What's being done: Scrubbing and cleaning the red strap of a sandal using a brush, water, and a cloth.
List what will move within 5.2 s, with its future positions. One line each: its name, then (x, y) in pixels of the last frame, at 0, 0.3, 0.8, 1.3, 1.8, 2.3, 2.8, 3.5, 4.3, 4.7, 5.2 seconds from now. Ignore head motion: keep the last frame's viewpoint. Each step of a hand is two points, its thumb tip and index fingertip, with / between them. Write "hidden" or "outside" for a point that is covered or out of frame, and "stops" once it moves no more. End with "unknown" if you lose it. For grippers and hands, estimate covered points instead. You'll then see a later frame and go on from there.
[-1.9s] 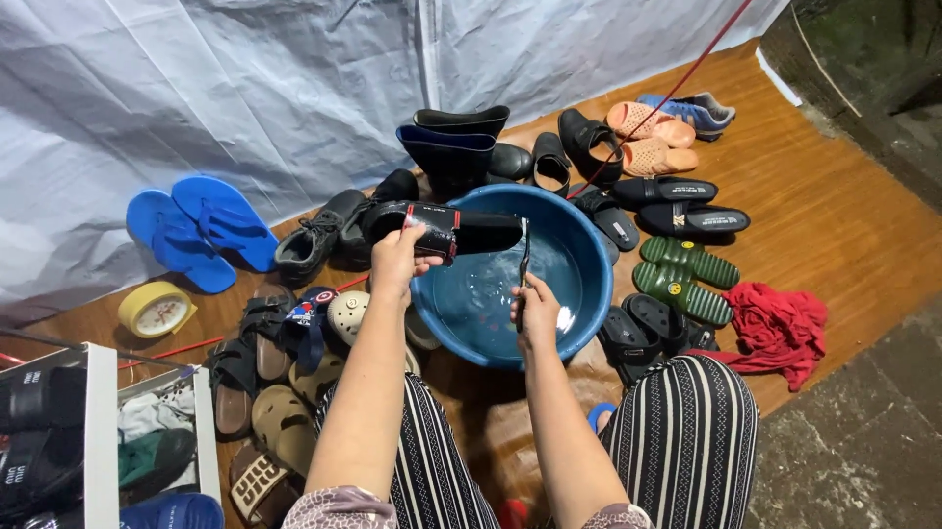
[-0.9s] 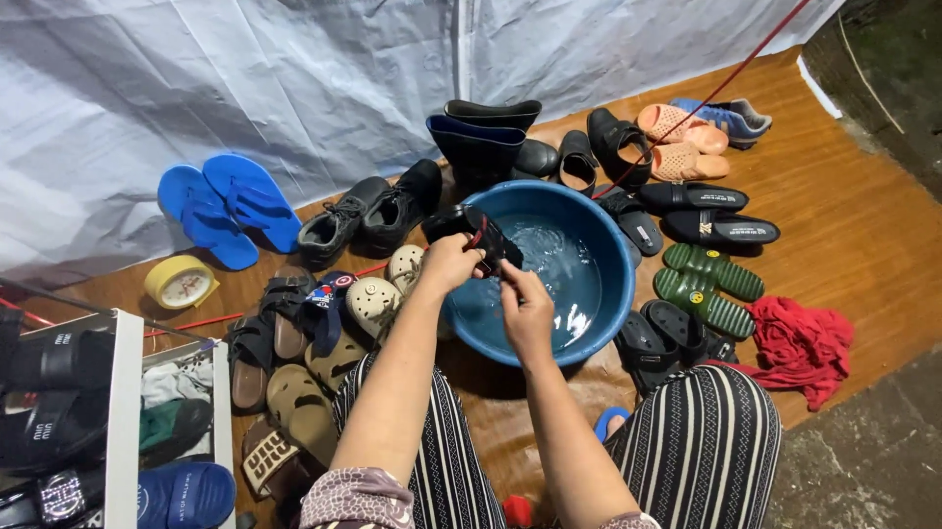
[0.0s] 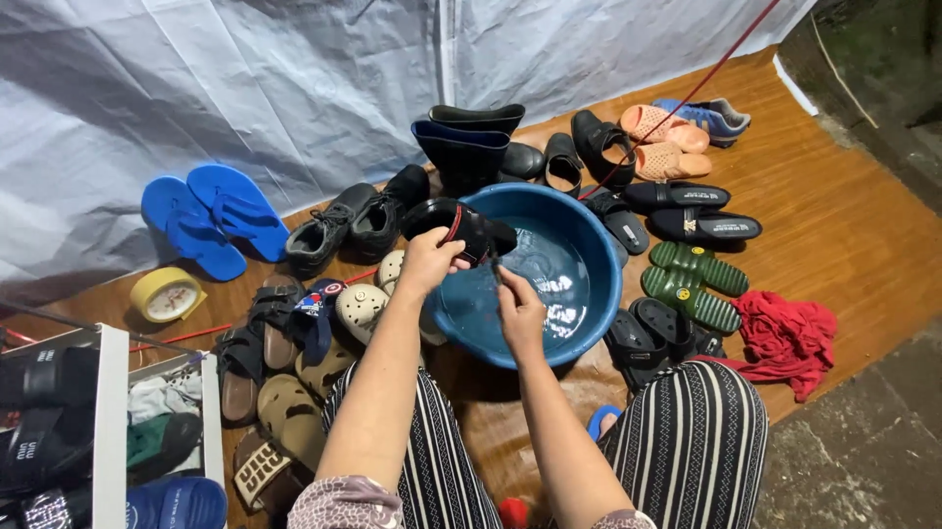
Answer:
black slide sandal with red-trimmed strap: (461, 229) (462, 234) (453, 231) (450, 233) (450, 243) (454, 246) (452, 247) (451, 241) (463, 244) (456, 241) (447, 242)
dark toothbrush: (495, 264) (506, 269) (510, 317) (489, 266) (488, 268) (501, 272) (494, 279) (507, 277) (522, 277) (486, 288) (501, 285)
left hand: (462, 243)/(464, 241) (461, 247)/(460, 241) (445, 235)/(441, 229) (446, 239)/(448, 227) (441, 227)/(440, 227) (412, 199)/(447, 223) (391, 200)/(440, 224) (408, 198)/(429, 222) (448, 233)/(446, 229) (437, 229)/(436, 226) (435, 230)/(435, 226)
right hand: (500, 290)/(497, 270) (512, 291)/(510, 273) (529, 328)/(525, 326) (502, 288)/(494, 270) (498, 289)/(491, 272) (507, 290)/(502, 273) (496, 295)/(495, 277) (509, 303)/(508, 288) (531, 290)/(524, 276) (497, 303)/(492, 284) (508, 307)/(505, 292)

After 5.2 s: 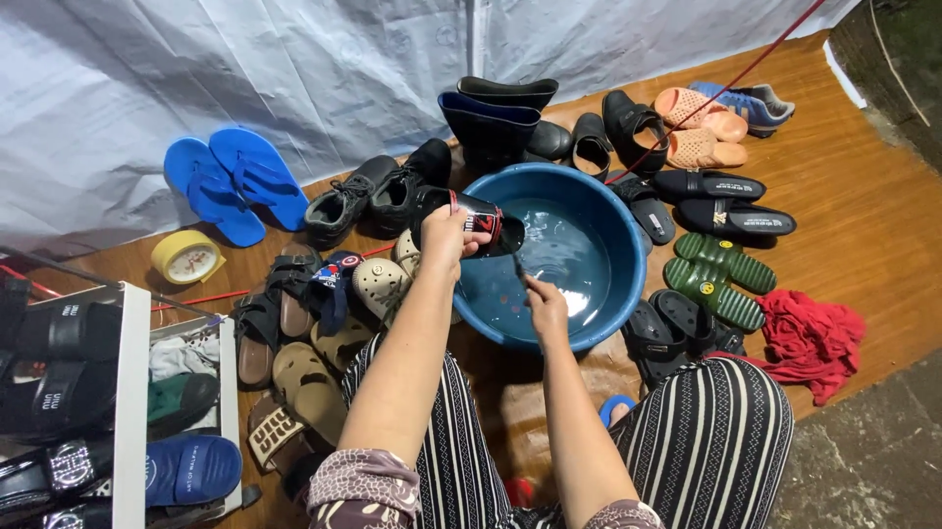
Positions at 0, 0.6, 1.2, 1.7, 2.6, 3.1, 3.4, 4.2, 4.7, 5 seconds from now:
black slide sandal with red-trimmed strap: (469, 222) (465, 229) (488, 245) (472, 232) (467, 226) (464, 219) (460, 217) (475, 224) (463, 222) (471, 241)
dark toothbrush: (520, 269) (545, 303) (524, 260) (512, 257) (524, 271) (540, 270) (529, 270) (516, 267) (531, 266) (510, 261)
left hand: (459, 209)/(458, 205) (449, 212)/(447, 208) (487, 232)/(487, 232) (459, 213)/(458, 212) (447, 208)/(448, 206) (452, 206)/(455, 203) (449, 208)/(452, 203) (475, 218)/(479, 221) (460, 213)/(471, 226) (475, 224)/(481, 243)
right hand: (525, 292)/(523, 277) (554, 305)/(551, 312) (523, 268)/(517, 252) (526, 279)/(515, 259) (530, 291)/(527, 276) (551, 291)/(547, 279) (539, 293)/(536, 280) (526, 282)/(520, 266) (540, 284)/(540, 271) (519, 277)/(516, 263)

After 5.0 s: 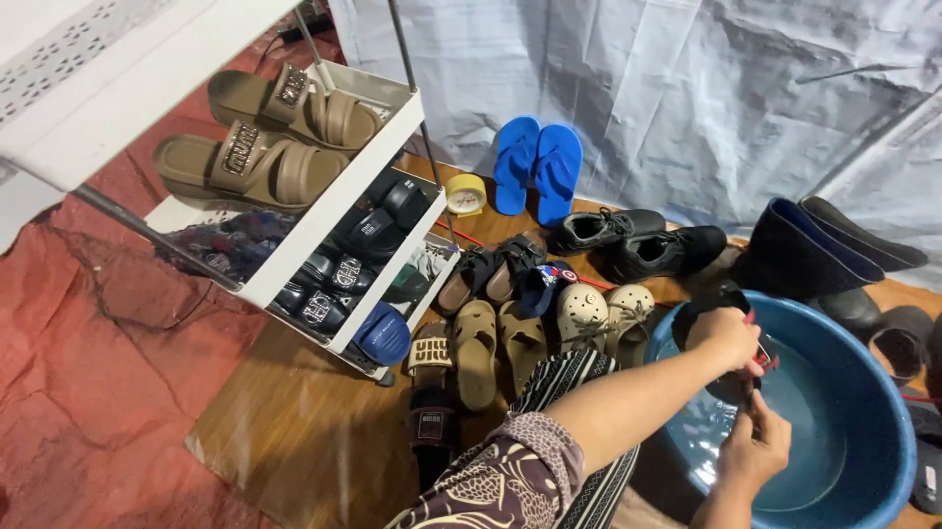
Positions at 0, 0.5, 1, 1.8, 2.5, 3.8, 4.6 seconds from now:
black slide sandal with red-trimmed strap: (733, 347) (740, 334) (744, 322) (735, 327) (741, 325) (745, 318) (760, 329)
dark toothbrush: (748, 391) (757, 419) (759, 413) (741, 406) (749, 406) (728, 445) (764, 386)
left hand: (752, 336)/(741, 355) (743, 321)/(751, 341) (739, 306)/(736, 308) (735, 304)/(731, 304) (744, 310)/(740, 315) (747, 317)/(734, 320) (757, 333)/(747, 344)
right hand: (745, 412)/(755, 397) (753, 444)/(763, 430) (751, 443)/(767, 431) (731, 426)/(744, 414) (745, 429)/(752, 413) (732, 459)/(729, 447) (750, 408)/(764, 394)

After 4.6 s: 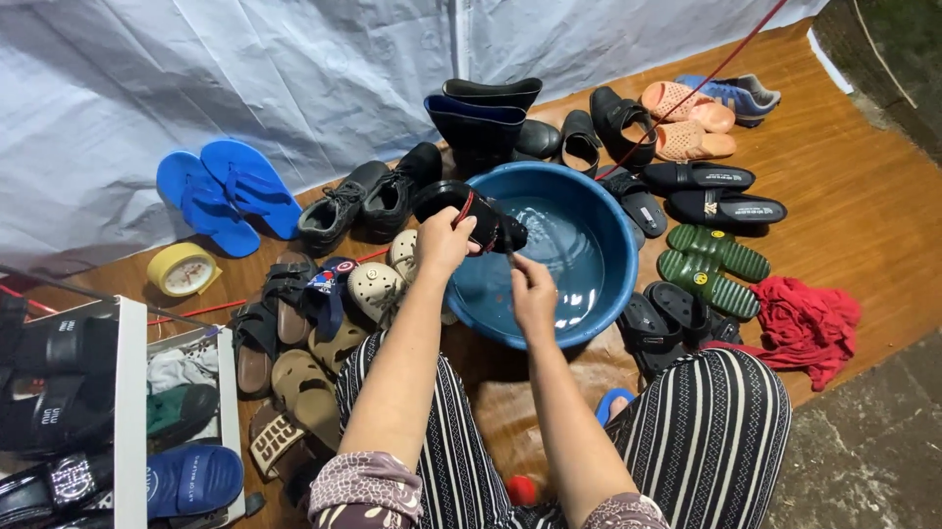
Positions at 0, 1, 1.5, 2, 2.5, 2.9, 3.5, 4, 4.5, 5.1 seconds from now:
black slide sandal with red-trimmed strap: (469, 216) (466, 215) (467, 212) (478, 219) (479, 222) (494, 230) (511, 238) (539, 253) (550, 255) (536, 237)
dark toothbrush: (509, 251) (533, 255) (538, 258) (501, 250) (518, 251) (499, 255) (486, 238) (476, 225) (498, 233) (500, 219)
left hand: (470, 220)/(471, 234) (457, 213)/(458, 220) (457, 212)/(458, 220) (478, 223)/(475, 236) (487, 226)/(480, 238) (500, 233)/(488, 242) (511, 250)/(507, 247) (494, 264)/(493, 244) (493, 246)/(488, 239) (495, 234)/(491, 224)
right hand: (513, 274)/(513, 256) (533, 279)/(533, 267) (539, 282)/(539, 271) (509, 271)/(505, 252) (524, 274)/(522, 257) (493, 270)/(497, 254) (532, 251)/(523, 264) (525, 258)/(527, 260) (537, 252)/(533, 260) (567, 245)/(556, 242)

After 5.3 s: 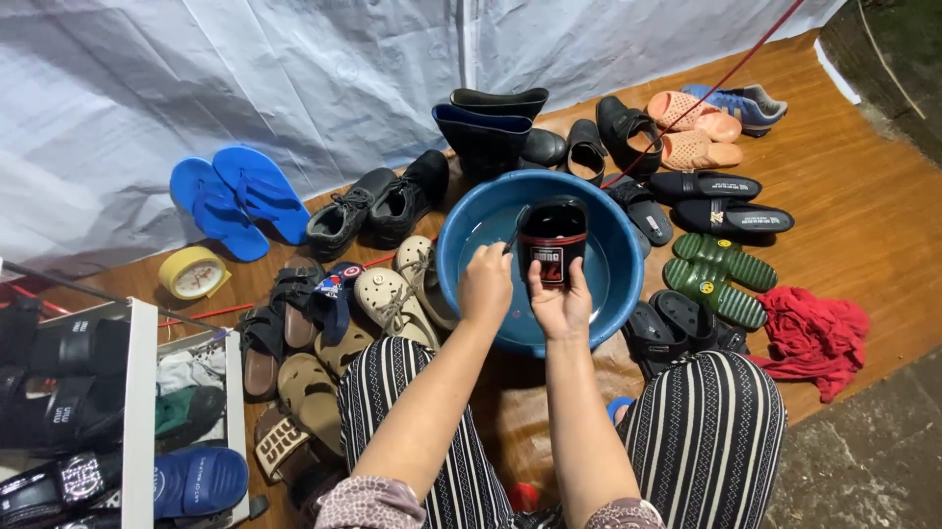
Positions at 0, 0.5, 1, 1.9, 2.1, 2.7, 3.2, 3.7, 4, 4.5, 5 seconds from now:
black slide sandal with red-trimmed strap: (552, 242) (568, 244) (579, 242) (578, 237) (583, 234) (559, 236) (503, 266) (528, 269) (522, 264) (471, 233) (478, 233)
dark toothbrush: (511, 244) (515, 261) (516, 298) (513, 292) (512, 292) (481, 285) (490, 232) (514, 238) (523, 258) (534, 262) (540, 261)
left hand: (507, 255)/(503, 249) (515, 277)/(506, 263) (515, 312)/(509, 296) (521, 304)/(512, 290) (515, 310)/(506, 292) (491, 303)/(501, 311) (498, 265)/(487, 256) (496, 280)/(486, 258) (503, 280)/(485, 276) (455, 225)/(448, 228) (447, 219)/(444, 226)
right hand: (581, 253)/(568, 249) (600, 254)/(588, 247) (617, 253)/(606, 247) (624, 261)/(615, 258) (623, 261)/(615, 248) (593, 254)/(582, 245) (489, 287)/(494, 272) (496, 297)/(501, 278) (508, 299)/(508, 269) (537, 287)/(534, 262) (539, 288)/(545, 275)

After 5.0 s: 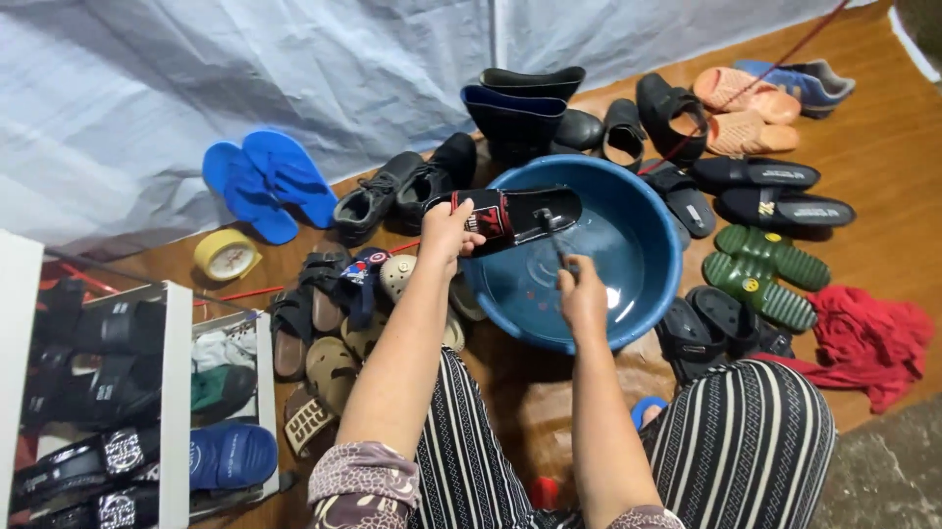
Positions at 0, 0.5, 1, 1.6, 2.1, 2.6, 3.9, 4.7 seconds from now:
black slide sandal with red-trimmed strap: (497, 217) (493, 225) (537, 253) (519, 238) (481, 245) (495, 219) (462, 218) (364, 297)
dark toothbrush: (561, 247) (575, 244) (506, 258) (484, 240) (446, 244) (462, 229) (429, 221) (330, 327)
red cloth: (865, 341) (865, 341) (865, 341) (811, 333) (804, 362) (746, 228) (571, 373) (462, 354)
left hand: (466, 203)/(464, 210) (462, 207)/(460, 212) (523, 239)/(521, 236) (498, 234)/(504, 233) (464, 245)/(471, 245) (478, 221)/(483, 220) (451, 217)/(451, 205) (333, 308)/(328, 310)
right hand: (560, 274)/(566, 261) (571, 269)/(579, 249) (656, 243)/(662, 219) (801, 337)/(836, 311) (781, 370)/(823, 339) (781, 240)/(784, 218) (587, 380)/(559, 375) (478, 353)/(456, 352)

